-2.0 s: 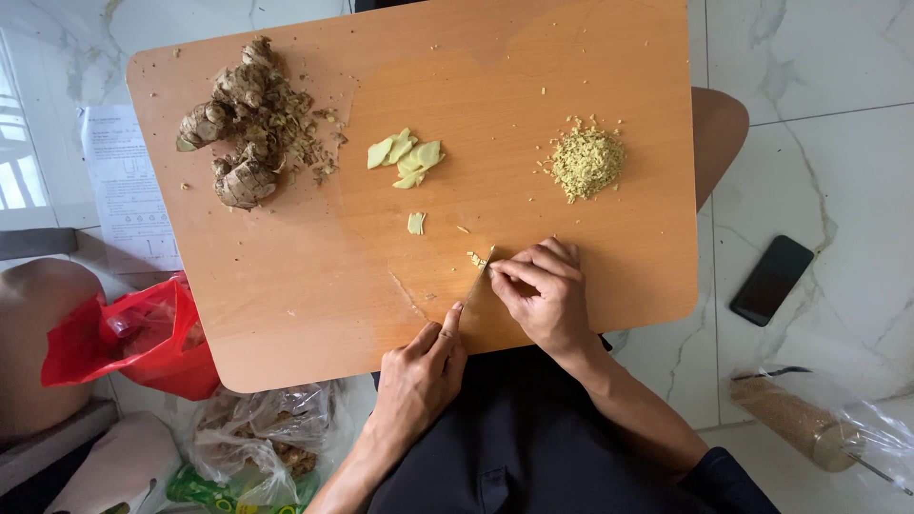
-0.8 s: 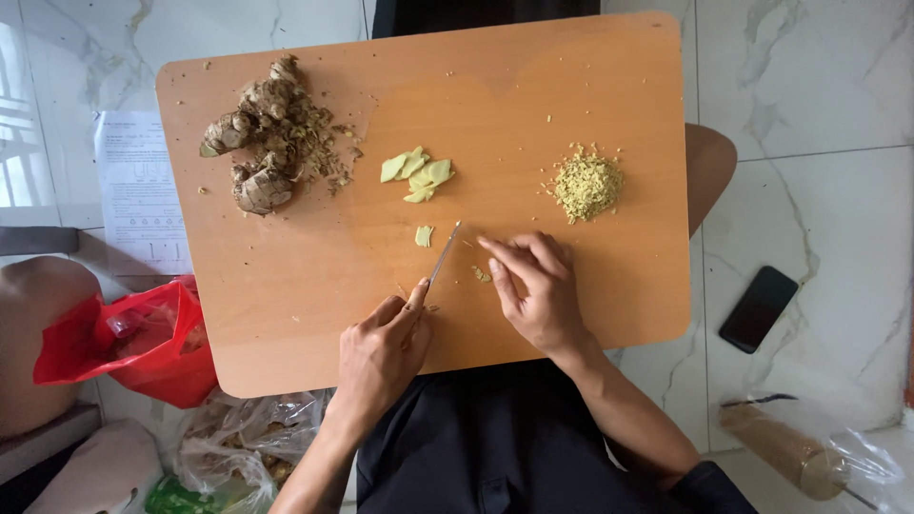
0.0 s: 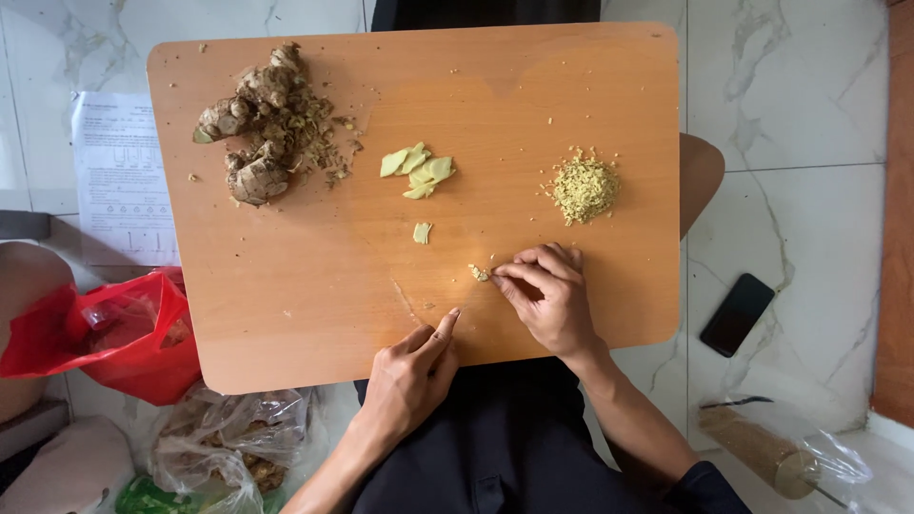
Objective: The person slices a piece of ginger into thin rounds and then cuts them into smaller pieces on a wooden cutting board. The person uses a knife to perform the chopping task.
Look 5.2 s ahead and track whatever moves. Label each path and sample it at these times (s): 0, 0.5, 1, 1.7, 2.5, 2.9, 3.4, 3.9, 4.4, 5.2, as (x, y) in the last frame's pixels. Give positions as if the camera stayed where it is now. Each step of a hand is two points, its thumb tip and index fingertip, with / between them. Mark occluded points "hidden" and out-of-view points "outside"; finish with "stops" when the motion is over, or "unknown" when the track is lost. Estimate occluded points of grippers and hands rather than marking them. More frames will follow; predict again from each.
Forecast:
small knife with yellow handle: (463, 303) (470, 300) (473, 301) (454, 300) (481, 307) (561, 244) (468, 266) (361, 285) (394, 279) (401, 282)
small bunch of ginger strips: (481, 273) (484, 269) (487, 270) (486, 272) (504, 261) hidden hidden hidden hidden hidden
left hand: (445, 348)/(455, 312) (453, 344)/(461, 311) (457, 346)/(465, 309) (436, 345)/(447, 306) (462, 342)/(475, 311) (543, 270)/(558, 247) (470, 282)/(487, 255) (362, 312)/(355, 282) (386, 314)/(390, 287) (397, 311)/(405, 282)
right hand: (492, 278)/(500, 271) (497, 275)/(502, 269) (502, 272)/(507, 272) (496, 279)/(501, 273) (508, 264)/(511, 260) (628, 195)/(610, 179) (605, 181)/(607, 176) (452, 223)/(430, 218) (431, 231)/(432, 222) (436, 228)/(437, 220)

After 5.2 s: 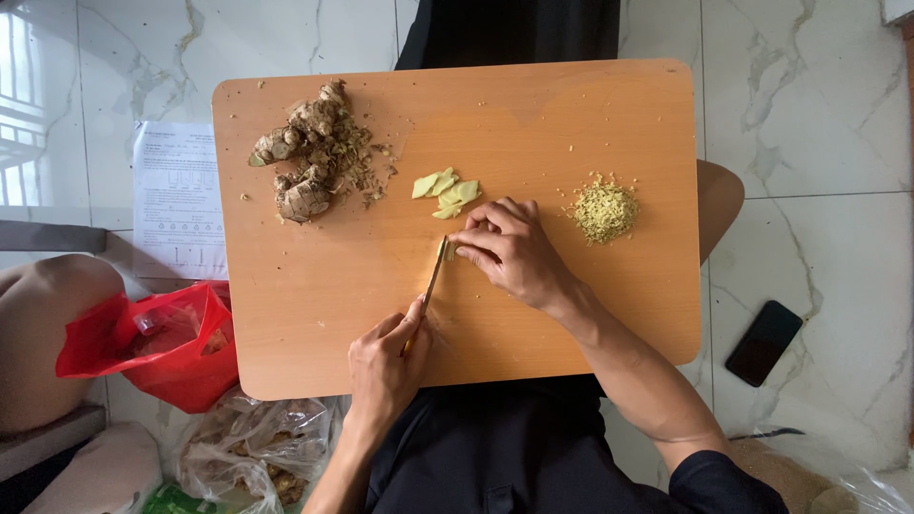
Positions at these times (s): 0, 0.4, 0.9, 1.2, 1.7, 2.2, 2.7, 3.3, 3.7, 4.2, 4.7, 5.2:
small knife with yellow handle: (426, 297) (425, 297) (475, 309) (484, 307) (487, 304) (486, 305) (486, 307) (489, 307) (493, 308) stops
small bunch of ginger strips: (450, 251) (451, 258) (499, 275) (505, 272) (505, 273) (502, 275) (503, 274) stops
left hand: (421, 324)/(429, 297) (421, 328)/(421, 301) (461, 342)/(467, 315) (467, 342)/(477, 313) (471, 340)/(481, 312) (470, 344)/(482, 315) (469, 344)/(482, 315) (471, 345)/(485, 314) (475, 345)/(488, 315) stops
right hand: (459, 248)/(460, 241) (458, 262)/(459, 250) (502, 287)/(509, 274) (509, 282)/(511, 275) (510, 281)/(513, 275) (511, 282)/(514, 276) (512, 284)/(517, 276) (517, 285)/(518, 278) (520, 284)/(524, 278) stops

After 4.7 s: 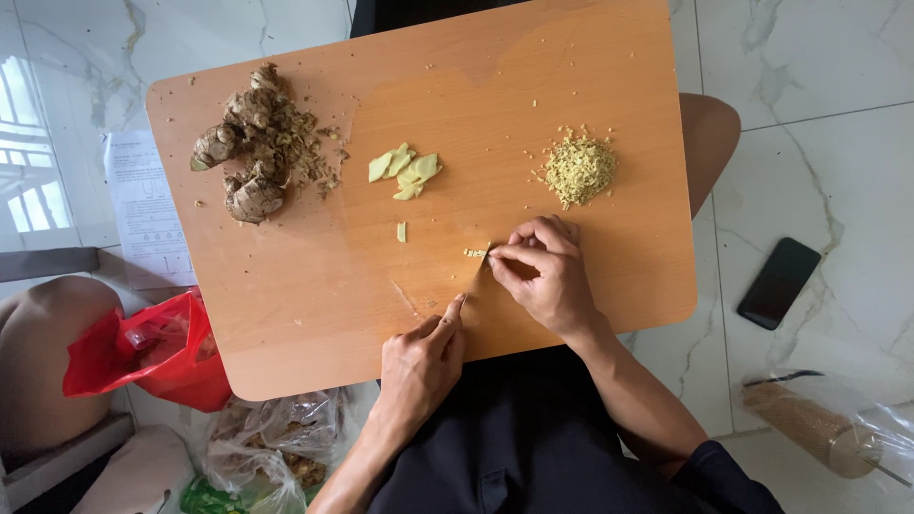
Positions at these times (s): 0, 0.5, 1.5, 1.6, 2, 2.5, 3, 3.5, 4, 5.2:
small knife with yellow handle: (467, 288) (468, 289) (382, 299) (398, 299) (434, 295) (435, 292) (439, 293) (440, 295) (442, 293) (449, 296)
small bunch of ginger strips: (401, 231) (401, 231) (409, 247) (422, 255) (445, 267) (449, 263) (452, 261) (453, 264) (454, 262) (460, 261)
left hand: (452, 329)/(461, 296) (453, 329)/(462, 297) (385, 332)/(378, 304) (398, 331)/(394, 302) (423, 333)/(428, 303) (424, 332)/(427, 302) (429, 334)/(430, 302) (426, 334)/(431, 305) (427, 335)/(433, 303) (432, 336)/(439, 301)
right hand: (492, 262)/(493, 254) (495, 258)/(496, 254) (409, 247)/(412, 236) (427, 257)/(430, 248) (452, 275)/(453, 266) (453, 268)/(455, 262) (455, 268)/(457, 261) (460, 270)/(461, 261) (462, 269)/(465, 262) (469, 271)/(470, 265)

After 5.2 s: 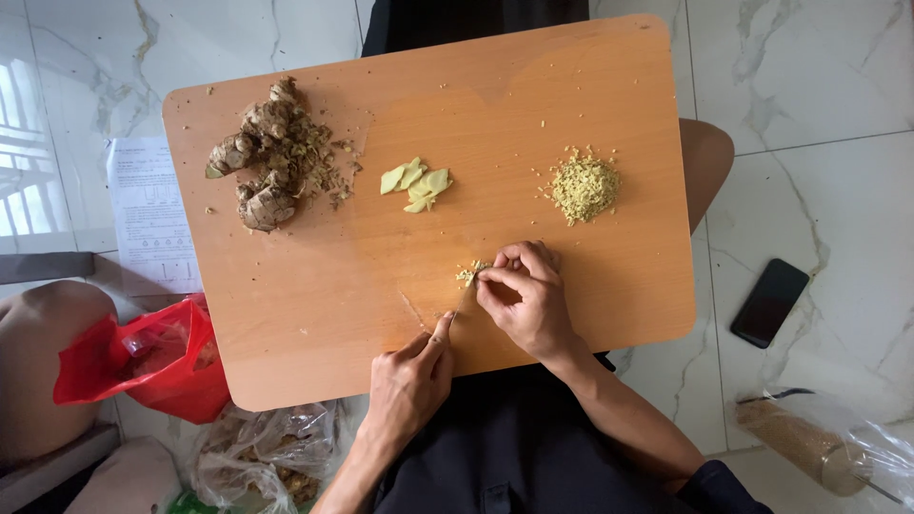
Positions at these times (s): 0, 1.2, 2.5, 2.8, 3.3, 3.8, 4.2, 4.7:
small knife with yellow handle: (458, 307) (497, 295) (604, 237) (580, 228) (513, 255) (420, 318) (429, 272) (483, 222)
small bunch of ginger strips: (470, 273) (505, 265) hidden hidden hidden hidden hidden hidden
left hand: (440, 347)/(449, 313) (489, 331)/(492, 291) (589, 266)/(618, 224) (571, 250)/(585, 219) (507, 287)/(518, 250) (393, 339)/(431, 312) (417, 275)/(444, 274) (477, 222)/(511, 216)
right hand: (480, 283)/(481, 277) (494, 311)/(518, 228) (742, 184)/(661, 148) (742, 192)/(663, 146) (605, 209)/(598, 185) (538, 257)/(506, 235) (552, 263)/(492, 252) (609, 228)/(554, 197)

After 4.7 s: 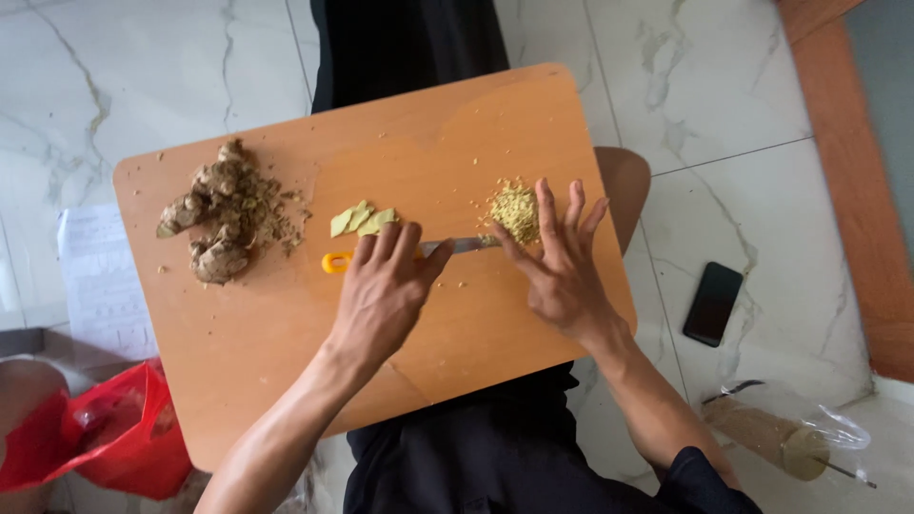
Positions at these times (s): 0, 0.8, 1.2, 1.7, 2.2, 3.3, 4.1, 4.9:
small knife with yellow handle: (424, 251) (372, 218) (319, 215) (335, 225) (306, 224) (352, 347) (406, 341) (410, 345)
left hand: (419, 251)/(449, 243) (362, 231)/(358, 197) (332, 236)/(320, 212) (343, 244)/(332, 219) (320, 243)/(307, 237) (383, 366)/(329, 311) (388, 409)/(394, 348) (402, 393)/(400, 348)
right hand: (548, 249)/(491, 225) (526, 197)/(532, 210) (525, 204)/(537, 212) (543, 198)/(522, 201) (508, 195)/(512, 196) (417, 316)/(415, 305) (423, 313)/(416, 310) (427, 315)/(420, 312)

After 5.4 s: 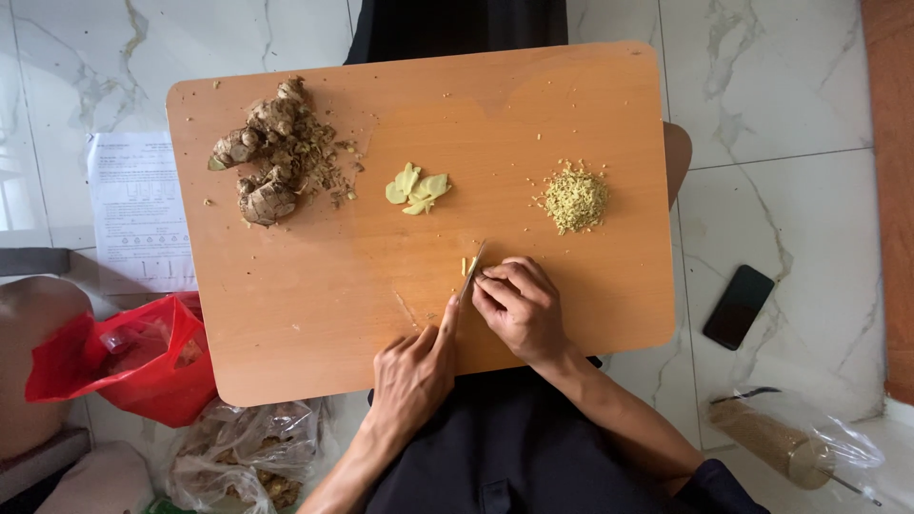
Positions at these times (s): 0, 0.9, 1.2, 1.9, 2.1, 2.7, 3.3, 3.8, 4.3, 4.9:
small knife with yellow handle: (460, 296) (463, 304) (470, 283) (448, 298) (452, 305) (464, 307) (468, 299) (472, 284) (462, 314) (463, 308)
thin ginger slice: (474, 266) (474, 276) (475, 267) (451, 280) (460, 283) (472, 279) (474, 274) (477, 267) (474, 278) (473, 280)
left hand: (444, 343)/(452, 294) (446, 360)/(454, 306) (454, 337)/(458, 286) (437, 351)/(436, 305) (440, 356)/(444, 313) (449, 351)/(463, 311) (452, 339)/(467, 300) (462, 331)/(472, 294) (445, 359)/(451, 314) (442, 350)/(460, 308)
right hand: (481, 280)/(478, 277) (482, 284)/(482, 282) (484, 286)/(481, 283) (467, 292)/(463, 283) (475, 294)/(465, 289) (481, 294)/(475, 284) stops

